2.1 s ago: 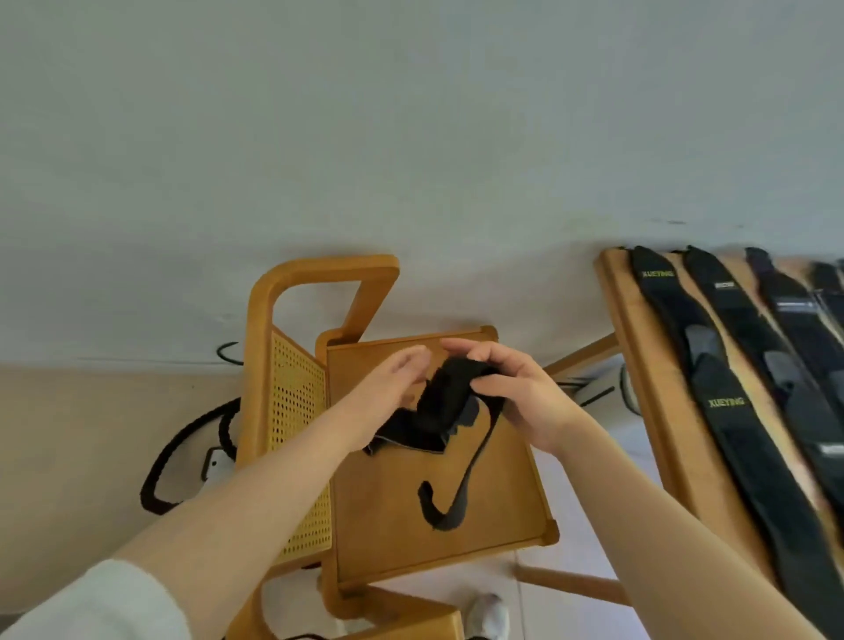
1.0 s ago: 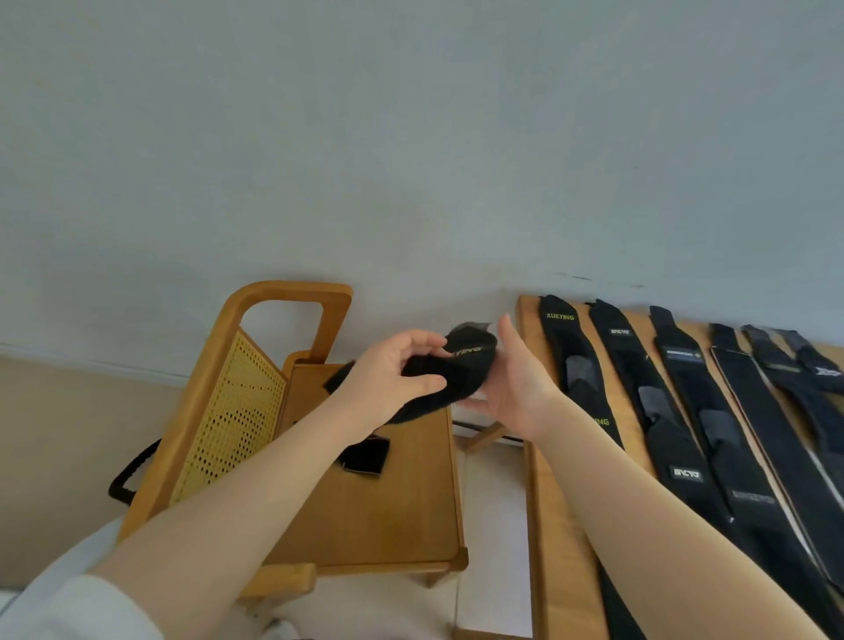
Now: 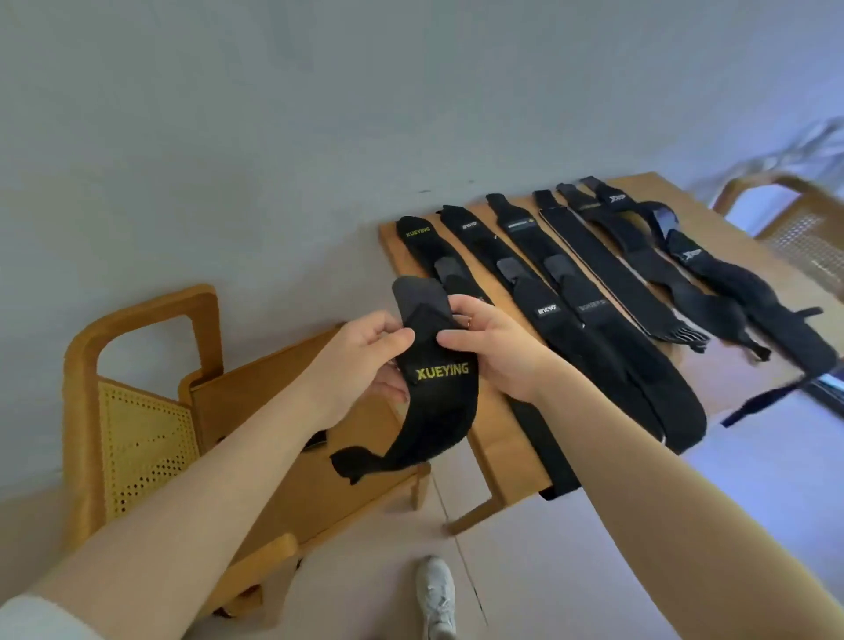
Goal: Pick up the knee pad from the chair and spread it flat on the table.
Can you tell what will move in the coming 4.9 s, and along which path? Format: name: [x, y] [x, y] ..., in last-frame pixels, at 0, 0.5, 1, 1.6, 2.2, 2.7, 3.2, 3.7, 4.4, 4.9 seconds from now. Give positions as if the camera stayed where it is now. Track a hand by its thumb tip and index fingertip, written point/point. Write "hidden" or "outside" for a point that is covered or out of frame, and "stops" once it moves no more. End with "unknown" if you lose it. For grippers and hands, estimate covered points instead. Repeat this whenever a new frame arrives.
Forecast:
black XUEYING knee wrap: [438, 402] [691, 448] [812, 365] [725, 294] [678, 314] [675, 313] [689, 319] [693, 316] [699, 311] [690, 294]
left hand: [410, 331]/[418, 344] [709, 388]/[709, 391] [796, 319]/[798, 327] [646, 244]/[632, 222] [627, 264]/[614, 226] [623, 247]/[622, 233] [657, 267]/[616, 236] [660, 263]/[634, 229] [714, 323]/[667, 276] [666, 329]/[644, 307]
right hand: [434, 337]/[421, 316] [713, 359]/[685, 329] [817, 294]/[806, 292] [697, 226]/[691, 229] [630, 244]/[626, 249] [627, 240]/[633, 251] [685, 281]/[681, 294] [719, 320]/[711, 317] [751, 335]/[742, 316] [698, 329]/[676, 329]

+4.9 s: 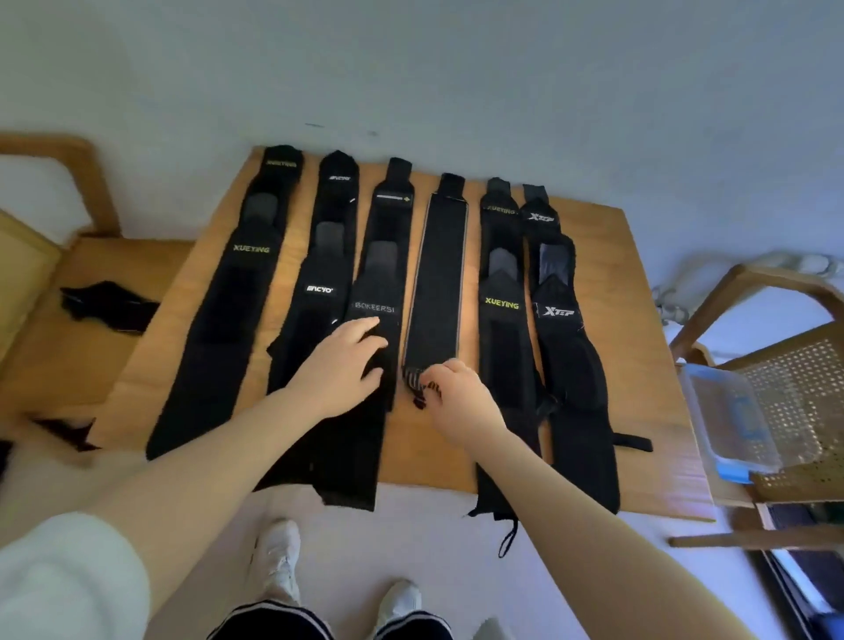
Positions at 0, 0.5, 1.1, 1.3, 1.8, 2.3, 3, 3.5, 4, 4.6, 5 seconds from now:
black knee wrap with white edging: [111, 306] [111, 306] [111, 306] [111, 306] [107, 310] outside outside outside outside [228, 522] [389, 474]
left hand: [383, 364]/[388, 330] [5, 323]/[18, 292] outside outside/[6, 224] [50, 283]/[62, 277] outside/[0, 211] outside outside outside [253, 431]/[291, 439] [432, 380]/[468, 398]
right hand: [428, 383]/[418, 374] [101, 324]/[103, 312] [73, 268]/[80, 269] [118, 278]/[124, 282] [147, 324]/[156, 324] [5, 208]/outside outside outside outside [289, 429]/[275, 419] [433, 364]/[438, 318]

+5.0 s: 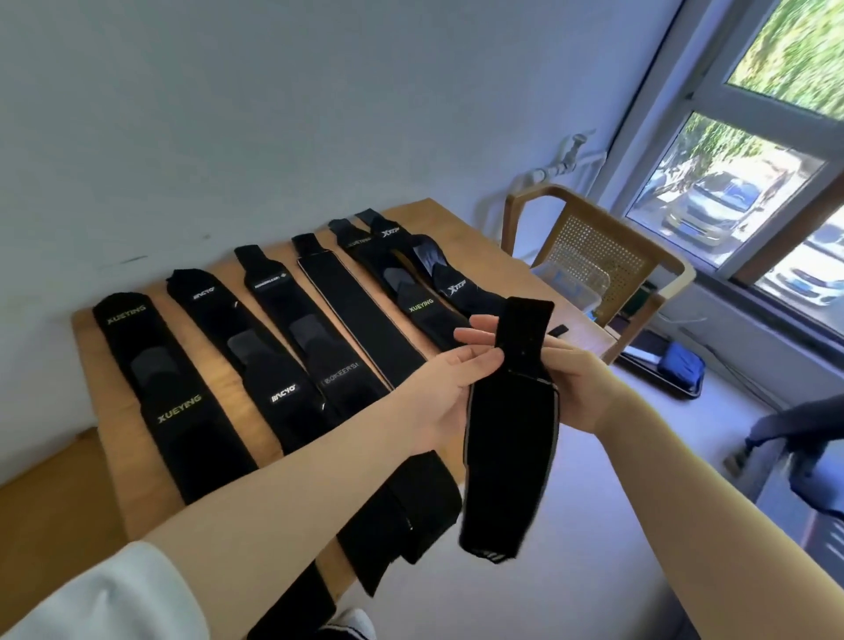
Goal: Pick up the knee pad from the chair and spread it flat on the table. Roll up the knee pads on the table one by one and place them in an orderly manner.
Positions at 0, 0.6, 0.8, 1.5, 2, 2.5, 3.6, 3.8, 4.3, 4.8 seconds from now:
black knee wrap with white edging: [510, 442] [485, 373] [467, 358] [434, 392] [438, 395] [444, 397] [431, 370] stops
black XUEYING knee wrap: [204, 455] [204, 455] [204, 455] [204, 455] [204, 455] [204, 455] [204, 455] [204, 455] [204, 455] [232, 474]
left hand: [502, 358]/[516, 357] [392, 358]/[368, 317] [403, 378]/[364, 322] [376, 356]/[356, 319] [378, 354]/[352, 317] [375, 354]/[357, 315] [246, 445]/[249, 414] [222, 545]/[238, 510] [229, 588]/[255, 551] [173, 443]/[162, 402]
right hand: [507, 344]/[471, 321] [462, 313]/[449, 311] [433, 301]/[417, 298] [374, 316]/[377, 318] [376, 317]/[379, 318] [380, 340]/[367, 316] [294, 445]/[285, 455] [262, 513]/[255, 508] [288, 548]/[297, 522] [222, 434]/[229, 412]

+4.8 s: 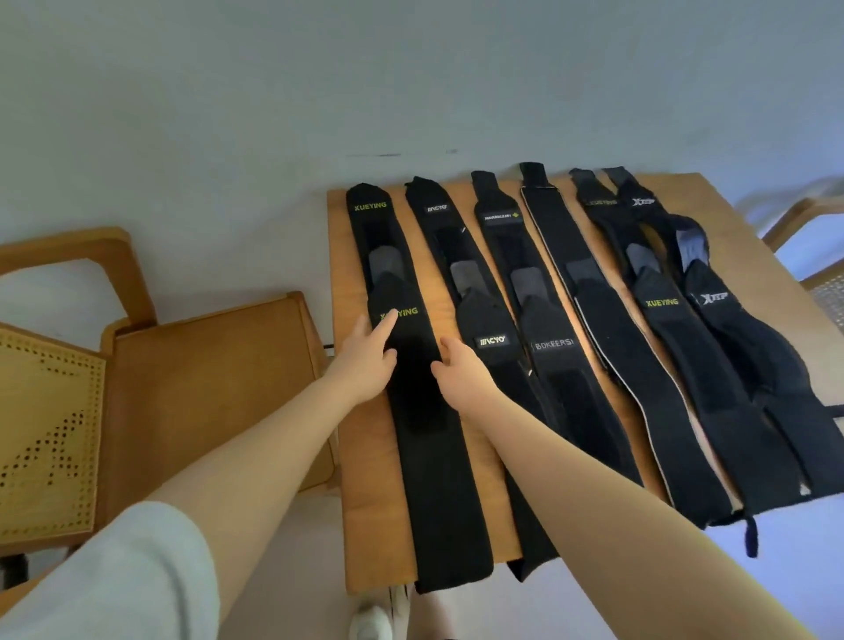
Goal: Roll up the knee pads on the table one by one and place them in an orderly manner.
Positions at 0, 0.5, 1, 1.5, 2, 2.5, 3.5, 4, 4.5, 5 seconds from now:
black XUEYING knee wrap: [425, 396] [425, 389] [426, 433] [414, 468] [416, 493] [416, 492] [413, 494] [416, 494] [416, 498] [417, 484]
black XUEYING knee wrap: [378, 236] [387, 232] [403, 276] [402, 288] [402, 298] stops
left hand: [393, 347]/[392, 305] [409, 279]/[396, 273] [394, 282]/[376, 266] [412, 416]/[364, 392] [401, 503]/[409, 480] [392, 559]/[402, 551] [413, 610]/[417, 564] [416, 608]/[413, 591] [418, 602]/[417, 584] [427, 566]/[427, 540]
right hand: [436, 358]/[441, 338] [424, 293]/[414, 273] [411, 315]/[399, 290] [392, 359]/[407, 321] [446, 500]/[454, 481] outside/[431, 560] [441, 575]/[442, 581] [440, 596]/[437, 594] [433, 578]/[436, 575] [444, 562]/[450, 556]

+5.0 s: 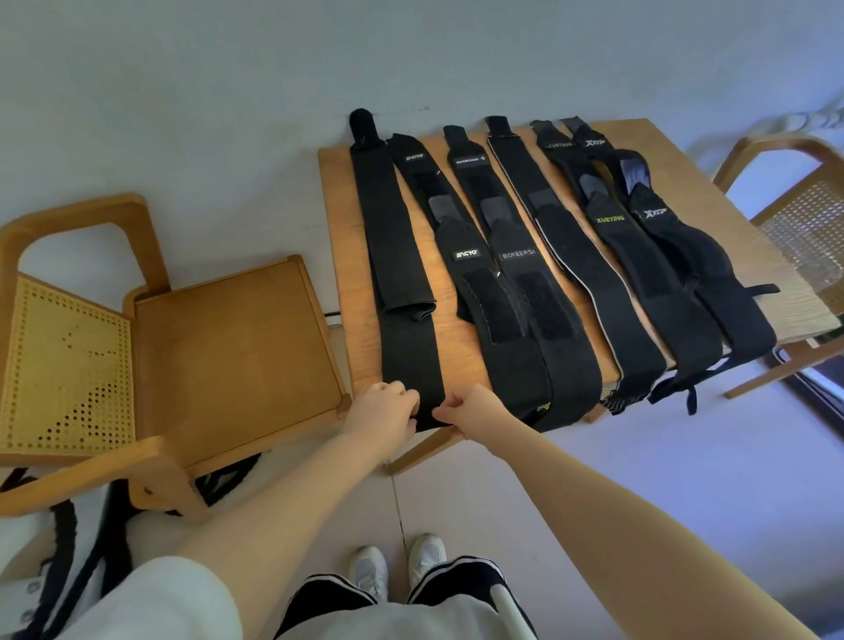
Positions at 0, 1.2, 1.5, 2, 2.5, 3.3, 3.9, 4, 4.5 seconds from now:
black XUEYING knee wrap: [410, 359] [412, 358] [411, 359] [409, 355] [413, 345] [411, 339] [408, 324] [410, 323] [408, 316]
left hand: [421, 410]/[421, 397] [411, 397]/[413, 379] [407, 380]/[409, 365] [410, 379]/[409, 358] [399, 343]/[400, 338] [401, 350]/[412, 300] [405, 316]/[404, 310] [404, 311]/[404, 303] [404, 308]/[405, 287]
right hand: [435, 410]/[440, 411] [422, 388]/[430, 386] [426, 383]/[426, 376] [429, 364]/[428, 360] [418, 352]/[423, 342] [414, 327]/[413, 325] [403, 321]/[405, 313] [407, 323]/[402, 310] [408, 310]/[403, 297]

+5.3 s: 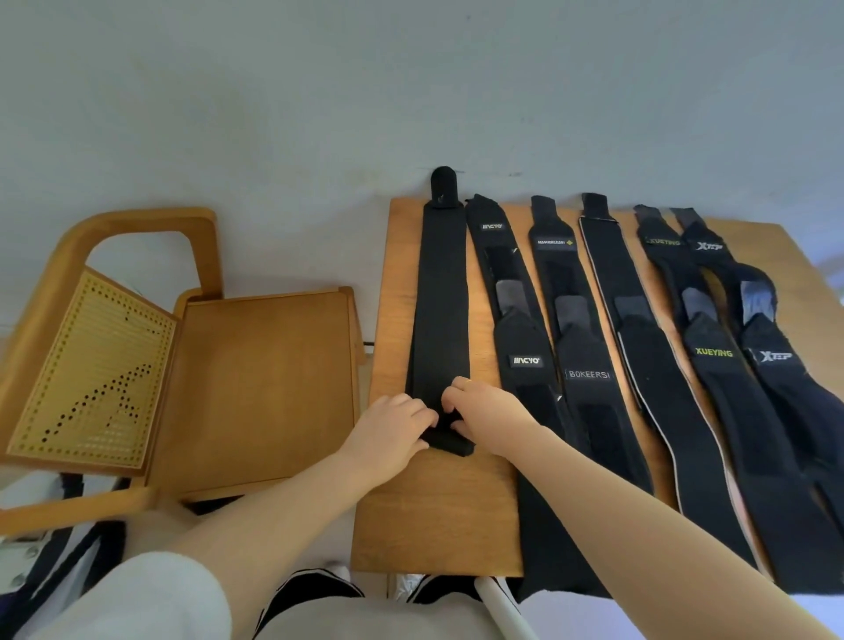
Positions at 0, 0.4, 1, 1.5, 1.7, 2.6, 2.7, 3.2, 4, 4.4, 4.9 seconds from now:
black XUEYING knee wrap: [446, 441] [444, 449] [444, 457] [444, 463] [444, 469] [446, 435] [448, 436] [443, 429] [440, 390] [434, 371] [432, 348]
black XUEYING knee wrap: [442, 306] [444, 311] [448, 322] [447, 319] [447, 321] [444, 308] [444, 309] [441, 311] [441, 290] [430, 281] [421, 271]
left hand: [437, 431]/[448, 405] [418, 484]/[431, 448] [430, 434]/[430, 422] [399, 494]/[418, 456] [398, 500]/[418, 466] [434, 417]/[443, 395] [425, 455]/[428, 423] [439, 421]/[441, 394] [434, 364]/[432, 342] [427, 366]/[429, 332] [425, 334]/[410, 309]
right hand: [449, 417]/[441, 401] [442, 416]/[430, 403] [444, 426]/[434, 419] [438, 434]/[441, 433] [435, 442]/[436, 446] [443, 409]/[459, 400] [442, 407]/[458, 403] [441, 430]/[436, 399] [446, 389]/[437, 355] [437, 371]/[437, 341] [440, 322]/[436, 314]

